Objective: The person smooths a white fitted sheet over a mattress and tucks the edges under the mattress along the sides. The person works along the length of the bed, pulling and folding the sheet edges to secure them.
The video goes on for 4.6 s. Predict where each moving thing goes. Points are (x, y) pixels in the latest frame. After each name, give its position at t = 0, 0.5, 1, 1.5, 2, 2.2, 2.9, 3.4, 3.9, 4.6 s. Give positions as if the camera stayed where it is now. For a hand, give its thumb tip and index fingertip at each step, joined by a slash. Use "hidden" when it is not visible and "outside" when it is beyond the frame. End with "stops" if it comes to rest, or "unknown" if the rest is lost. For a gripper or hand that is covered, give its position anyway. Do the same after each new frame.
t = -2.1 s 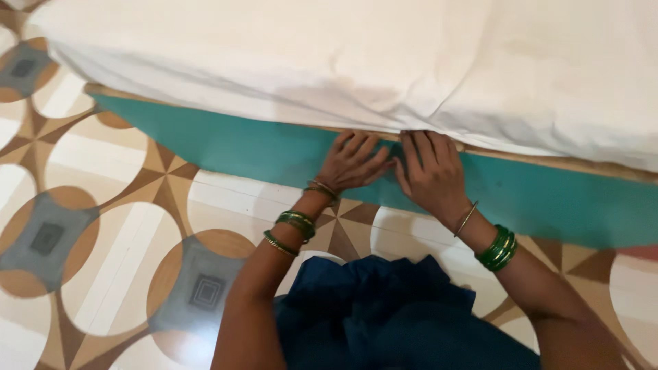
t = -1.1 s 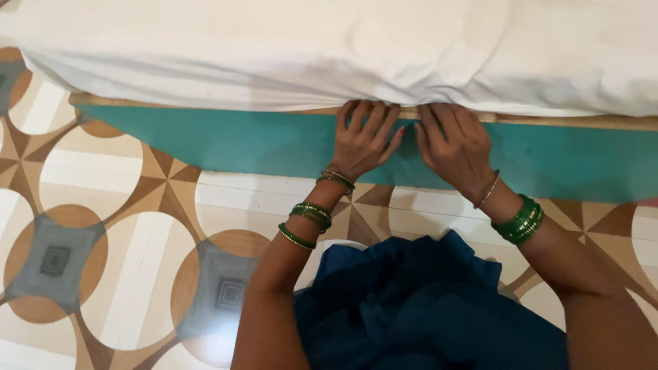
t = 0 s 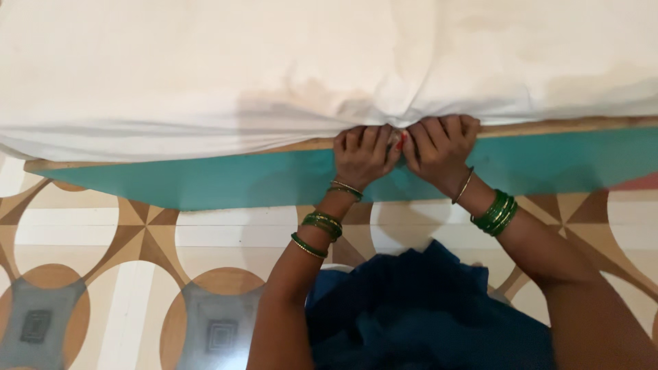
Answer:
white bed sheet: (339, 66) (335, 67) (335, 56) (347, 64) (330, 67) (332, 62) (321, 68) (349, 65) (297, 58) (311, 80)
left hand: (398, 140)/(386, 124) (401, 148)/(406, 122) (409, 138)/(394, 124) (405, 138)/(397, 122) (416, 151)/(417, 125) (418, 144)/(413, 122) (425, 143)/(422, 121) (360, 153)/(355, 132) (357, 144)/(350, 128) (341, 152)/(336, 141)
right hand: (409, 134)/(413, 127) (416, 146)/(423, 123) (409, 140)/(421, 122) (423, 137)/(424, 123) (431, 143)/(434, 125) (430, 141)/(435, 123) (438, 127)/(440, 121) (371, 159)/(370, 139) (361, 136)/(366, 128) (344, 154)/(344, 139)

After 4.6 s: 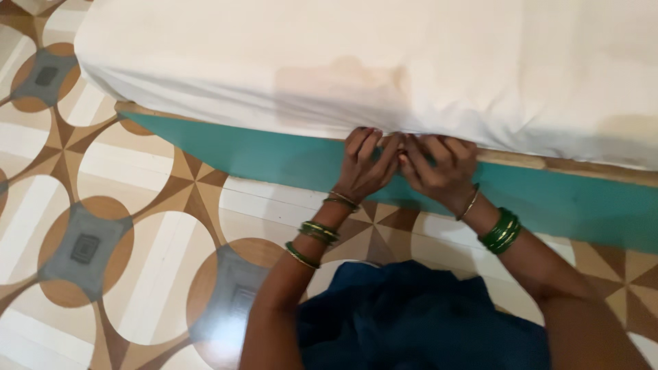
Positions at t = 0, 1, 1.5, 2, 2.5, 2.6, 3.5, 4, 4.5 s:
white bed sheet: (386, 70) (344, 77) (387, 77) (398, 75) (388, 63) (387, 65) (380, 92) (362, 100) (351, 96)
left hand: (400, 150)/(398, 137) (407, 150)/(405, 133) (389, 158)/(385, 137) (406, 152)/(399, 137) (405, 144)/(398, 136) (407, 144)/(398, 140) (394, 148)/(390, 131) (397, 144)/(390, 136) (409, 152)/(395, 137)
right hand: (405, 152)/(408, 136) (411, 152)/(409, 145) (401, 182)/(403, 150) (396, 162)/(409, 145) (400, 156)/(409, 138) (400, 156)/(410, 136) (398, 150)/(404, 137) (399, 157)/(402, 145) (401, 160)/(402, 154)

